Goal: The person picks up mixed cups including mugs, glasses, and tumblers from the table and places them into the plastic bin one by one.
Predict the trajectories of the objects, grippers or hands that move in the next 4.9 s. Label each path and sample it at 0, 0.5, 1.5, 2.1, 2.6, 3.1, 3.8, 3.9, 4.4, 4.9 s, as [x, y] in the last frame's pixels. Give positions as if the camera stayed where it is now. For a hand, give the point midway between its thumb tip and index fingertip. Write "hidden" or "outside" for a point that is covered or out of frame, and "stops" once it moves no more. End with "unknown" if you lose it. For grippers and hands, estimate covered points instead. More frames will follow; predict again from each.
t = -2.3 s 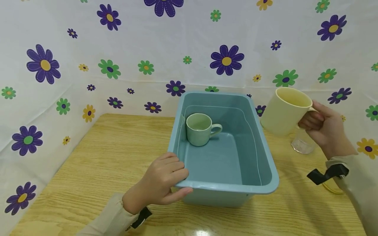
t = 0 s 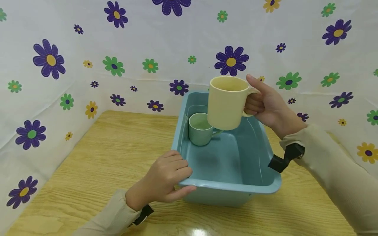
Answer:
pale yellow mug: [227, 102] [218, 112] [203, 129] [202, 137] [203, 143] [200, 147] [198, 153] stops
right hand: [244, 89] [227, 99] [212, 116] [209, 126] [208, 133] [207, 141] [204, 148] stops

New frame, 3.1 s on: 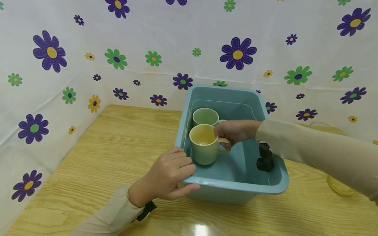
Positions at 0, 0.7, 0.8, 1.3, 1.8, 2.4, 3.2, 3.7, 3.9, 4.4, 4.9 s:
pale yellow mug: [204, 144] [202, 150] [202, 150] [203, 150] stops
right hand: [211, 138] [208, 144] [208, 145] [208, 146] [207, 147] [208, 135] [231, 107] [283, 100] [307, 107] [353, 131] outside

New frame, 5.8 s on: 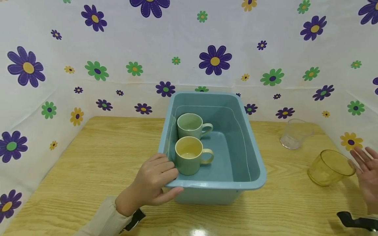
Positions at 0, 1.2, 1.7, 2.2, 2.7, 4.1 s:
amber glass tumbler: [330, 168] [330, 168] [330, 168] [330, 168] [329, 169] [319, 165]
right hand: [351, 151] [335, 153] [329, 153] [329, 159] [318, 160] [304, 158]

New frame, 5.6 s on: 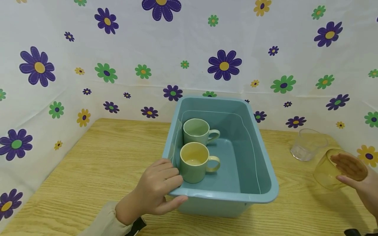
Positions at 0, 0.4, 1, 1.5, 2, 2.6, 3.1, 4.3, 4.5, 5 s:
amber glass tumbler: [339, 169] [342, 161] [336, 142] [317, 125] [288, 106] [246, 82] [216, 91] [220, 121] [220, 122] [221, 130]
right hand: [320, 162] [324, 151] [319, 132] [300, 116] [274, 99] [234, 75] [209, 83] [214, 109] [213, 112] [210, 119]

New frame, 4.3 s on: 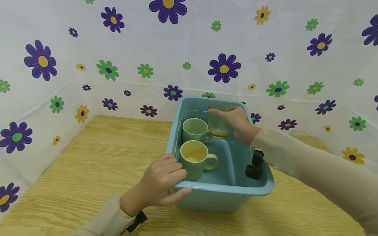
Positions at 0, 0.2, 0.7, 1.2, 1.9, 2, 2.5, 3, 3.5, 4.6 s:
amber glass tumbler: [220, 121] [220, 122] [221, 130] [222, 136] [223, 142] [223, 143] [219, 146] [222, 148] [222, 149] [223, 145]
right hand: [214, 110] [213, 112] [209, 119] [206, 122] [208, 129] [208, 130] [205, 134] [209, 136] [208, 136] [192, 126]

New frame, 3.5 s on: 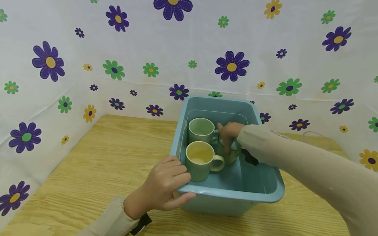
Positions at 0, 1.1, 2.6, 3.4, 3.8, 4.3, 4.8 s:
right hand: [215, 137] [197, 126] [284, 122] [323, 131] [328, 135] [325, 137] [314, 140]

